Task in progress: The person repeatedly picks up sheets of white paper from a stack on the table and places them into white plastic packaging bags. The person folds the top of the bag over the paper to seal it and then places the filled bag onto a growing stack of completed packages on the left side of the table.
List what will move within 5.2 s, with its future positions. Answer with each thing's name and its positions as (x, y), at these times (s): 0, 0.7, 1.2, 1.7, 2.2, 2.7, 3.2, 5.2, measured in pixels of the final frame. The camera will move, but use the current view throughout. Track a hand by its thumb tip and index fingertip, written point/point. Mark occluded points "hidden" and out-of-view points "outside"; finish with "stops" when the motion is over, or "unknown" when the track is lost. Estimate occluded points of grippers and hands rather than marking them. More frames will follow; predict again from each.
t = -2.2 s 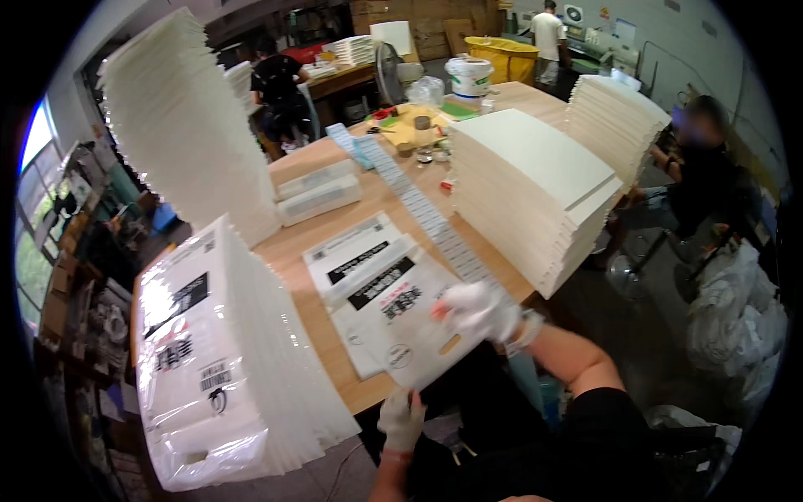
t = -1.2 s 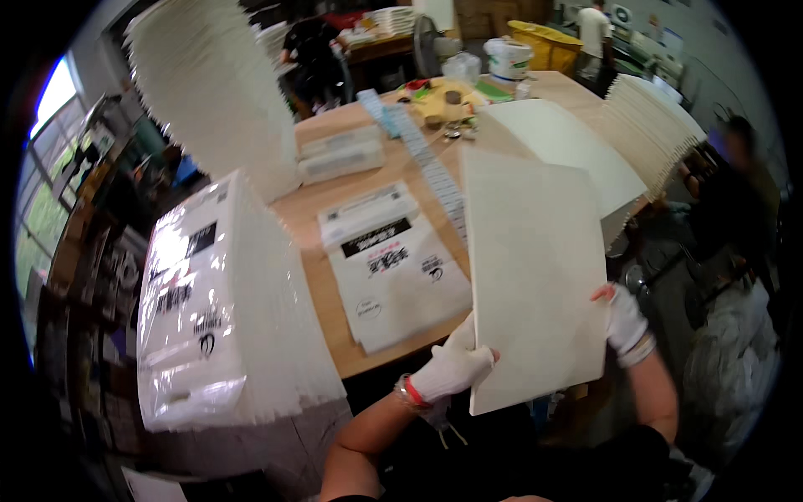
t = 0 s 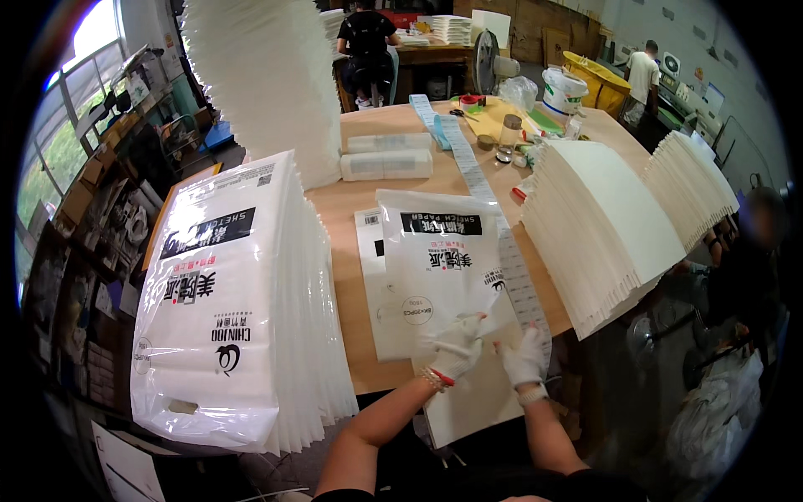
white printed plastic bag: (447, 266) (451, 301) (447, 382) (447, 355) (444, 351) (442, 358) (448, 359) (204, 290)
bundle of white paper: (470, 376) (455, 414) hidden hidden hidden hidden hidden hidden
long strip of barcode labels: (479, 186) (479, 186) (479, 186) (520, 258) (514, 258) (491, 223) stops
left hand: (478, 335)/(481, 318) (391, 366)/(388, 358) (408, 460)/(405, 443) (428, 445)/(425, 433) (536, 348)/(529, 359) (417, 424)/(394, 410) (426, 446)/(415, 454) (319, 446)/(321, 443)
right hand: (499, 343)/(527, 322) (507, 363)/(513, 352) (512, 441)/(508, 431) (546, 366)/(551, 367) (569, 362)/(566, 354) (413, 292)/(411, 293) (402, 285)/(401, 288) (577, 298)/(576, 286)

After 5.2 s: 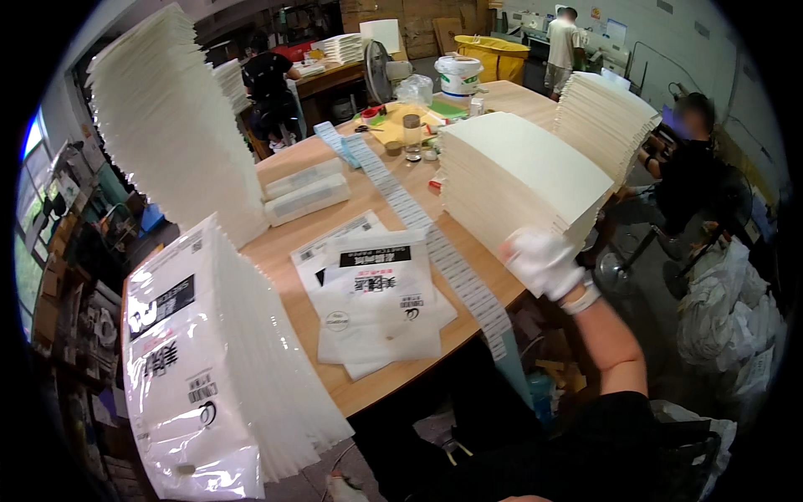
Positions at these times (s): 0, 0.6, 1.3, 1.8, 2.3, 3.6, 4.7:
white printed plastic bag: (379, 295) (379, 295) (379, 295) (392, 292) (373, 287) (429, 390) (410, 348)
bundle of white paper: (533, 161) (529, 172) (490, 286) (495, 316) (476, 334) hidden hidden
left hand: (335, 475)/(336, 472) (523, 273)/(539, 277) (429, 354)/(431, 335) (420, 328)/(417, 328) (410, 276)/(409, 277) (426, 468)/(423, 456) (489, 316)/(490, 324)
right hand: (511, 261)/(506, 251) (575, 245)/(580, 240) (506, 338)/(508, 327) (523, 366)/(526, 352) (516, 367)/(522, 357) (523, 417)/(511, 397) (525, 314)/(519, 311)

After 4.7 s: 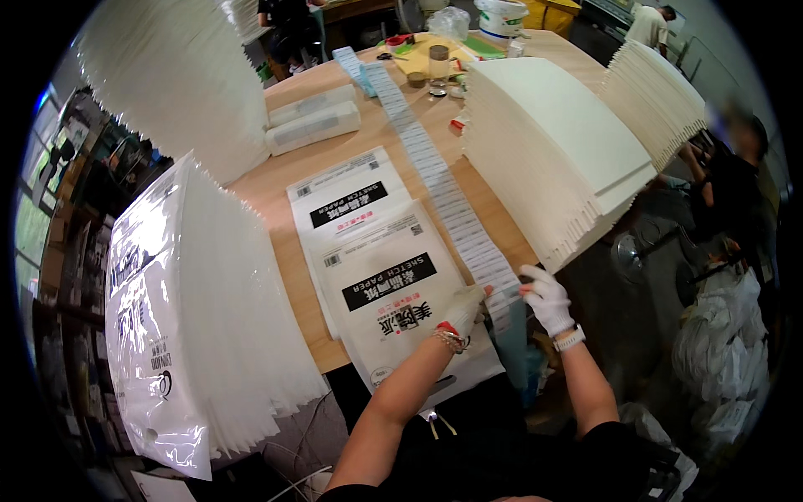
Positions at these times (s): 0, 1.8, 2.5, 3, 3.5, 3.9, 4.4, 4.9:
white printed plastic bag: (399, 307) (396, 321) (142, 325) (144, 316) stops
white printed plastic bag: (349, 201) (349, 201) (349, 201) (349, 201) (349, 201) (349, 201) (349, 201) (357, 229)
bundle of white paper: (571, 123) (571, 123) (571, 123) (571, 123) (570, 109) (564, 248) (518, 254) (437, 319)
long strip of barcode labels: (445, 191) (424, 168) stops
left hand: (489, 285)/(489, 294) (383, 403)/(382, 392) (130, 417)/(127, 404) (147, 438)/(129, 427) (397, 434)/(398, 424) (528, 308)/(527, 287) (465, 345)/(452, 310) (382, 250)/(381, 255)
right hand: (529, 292)/(523, 287) (453, 291)/(461, 279) (171, 325)/(180, 320) (485, 244)/(476, 236) (601, 172)/(600, 157) (598, 321)/(601, 311) (508, 327)/(518, 307) (484, 356)/(492, 343)

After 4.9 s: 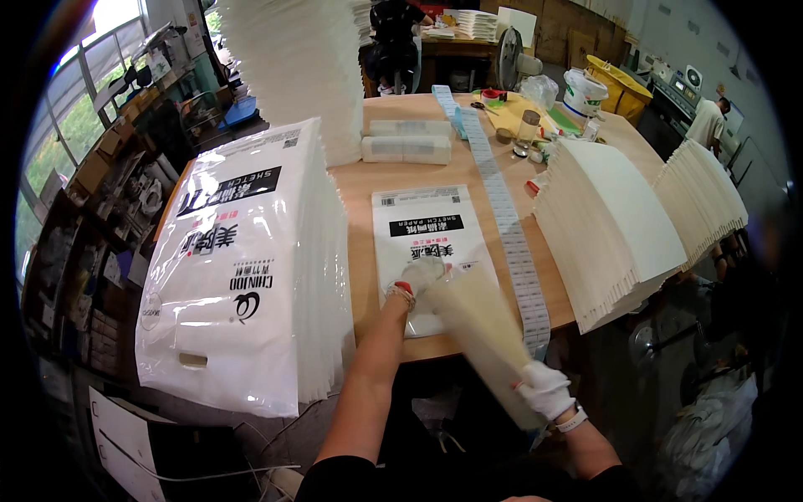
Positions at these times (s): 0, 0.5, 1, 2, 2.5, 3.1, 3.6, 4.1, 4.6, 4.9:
white printed plastic bag: (430, 248) (456, 225) (473, 299) (455, 371) (454, 340) (460, 334) (460, 334) (455, 341) stops
bundle of white paper: (487, 341) (490, 348) (489, 392) hidden hidden hidden hidden hidden hidden hidden
long strip of barcode labels: (504, 213) (504, 213) (504, 213) (504, 213) (504, 213) (521, 247) (512, 238) (507, 218) stops
left hand: (447, 274)/(442, 278) (504, 305)/(512, 273) (484, 374)/(495, 348) (411, 441)/(411, 420) (414, 434)/(409, 430) (535, 365)/(535, 369) (519, 366)/(516, 366) (421, 424)/(404, 418) (427, 432)/(421, 441) (430, 435)/(427, 434)
right hand: (516, 384)/(525, 374) (488, 338)/(497, 334) (500, 357)/(500, 343) (522, 417)/(529, 401) (531, 394)/(535, 380) (556, 366)/(554, 350) (537, 342)/(536, 338) (418, 275)/(418, 277) (416, 275)/(419, 276) (435, 275)/(442, 265)

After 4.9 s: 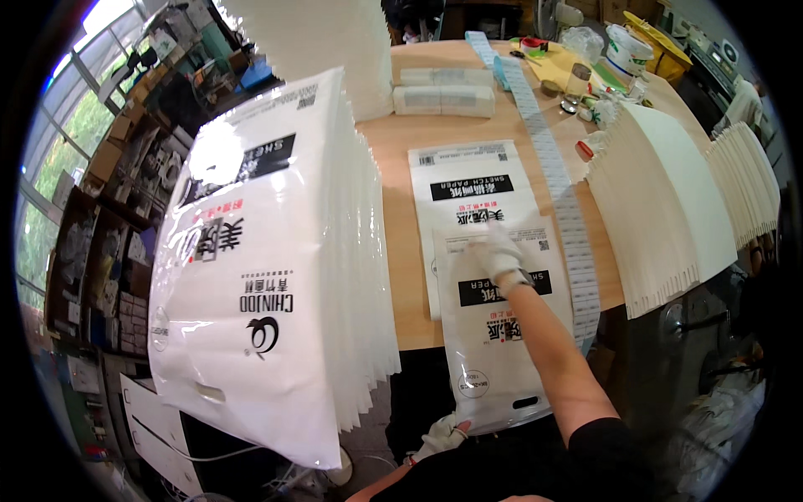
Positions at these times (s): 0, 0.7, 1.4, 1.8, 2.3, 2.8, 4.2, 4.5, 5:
white printed plastic bag: (502, 324) (306, 261) (232, 248) stops
white printed plastic bag: (472, 191) (472, 191) (472, 191) (472, 191) (472, 191) (477, 226) (489, 313) (486, 338) (489, 308)
bundle of white paper: (688, 178) (688, 178) (688, 178) (692, 180) (640, 296) (610, 290) (489, 429) hidden hidden
long strip of barcode labels: (562, 195) (562, 195) (562, 195) (562, 195) (562, 195) (562, 195) (562, 195) (562, 195) (571, 215)
left hand: (468, 421)/(465, 418) (197, 448)/(163, 407) (373, 406)/(374, 407) (528, 362)/(527, 356) (605, 376)/(609, 317) (496, 282)/(487, 273) (434, 389)/(435, 377) (434, 421)/(436, 409) (450, 404)/(447, 393)
right hand: (478, 245)/(486, 233) (487, 271)/(468, 243) (626, 294)/(629, 270) (709, 264)/(711, 253) (676, 337)/(668, 332) (602, 351)/(609, 338) (548, 392)/(554, 364) (543, 409)/(546, 396) (590, 329)/(591, 330)

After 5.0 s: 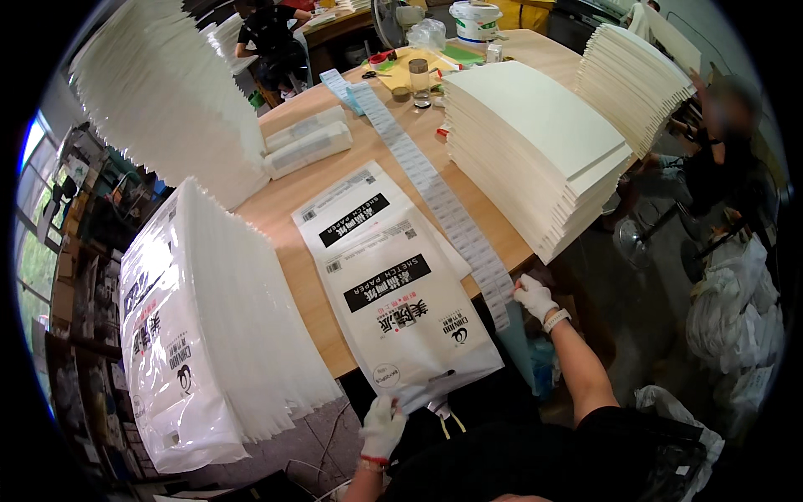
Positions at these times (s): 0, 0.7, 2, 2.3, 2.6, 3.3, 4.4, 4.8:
white printed plastic bag: (404, 314) (403, 314) (407, 312) (407, 313) (408, 317) (212, 325) (152, 335) (152, 335)
bundle of white paper: (542, 115) (542, 115) (542, 115) (542, 115) (542, 115) (542, 115) (536, 104) (526, 245)
long strip of barcode labels: (442, 201) (423, 201) (413, 178) stops
left hand: (404, 410)/(398, 401) (488, 281)/(488, 288) (397, 411)/(382, 406) (396, 410)/(385, 406) (402, 415)/(399, 420) (186, 479)/(179, 441) (464, 323)/(465, 319) (493, 319)/(489, 279)
right hand: (515, 291)/(518, 291) (525, 282)/(521, 270) (343, 259)/(344, 262) (343, 261)/(345, 262) (342, 261)/(349, 247) (334, 294)/(321, 275) (575, 155)/(582, 153) (599, 253)/(591, 247)

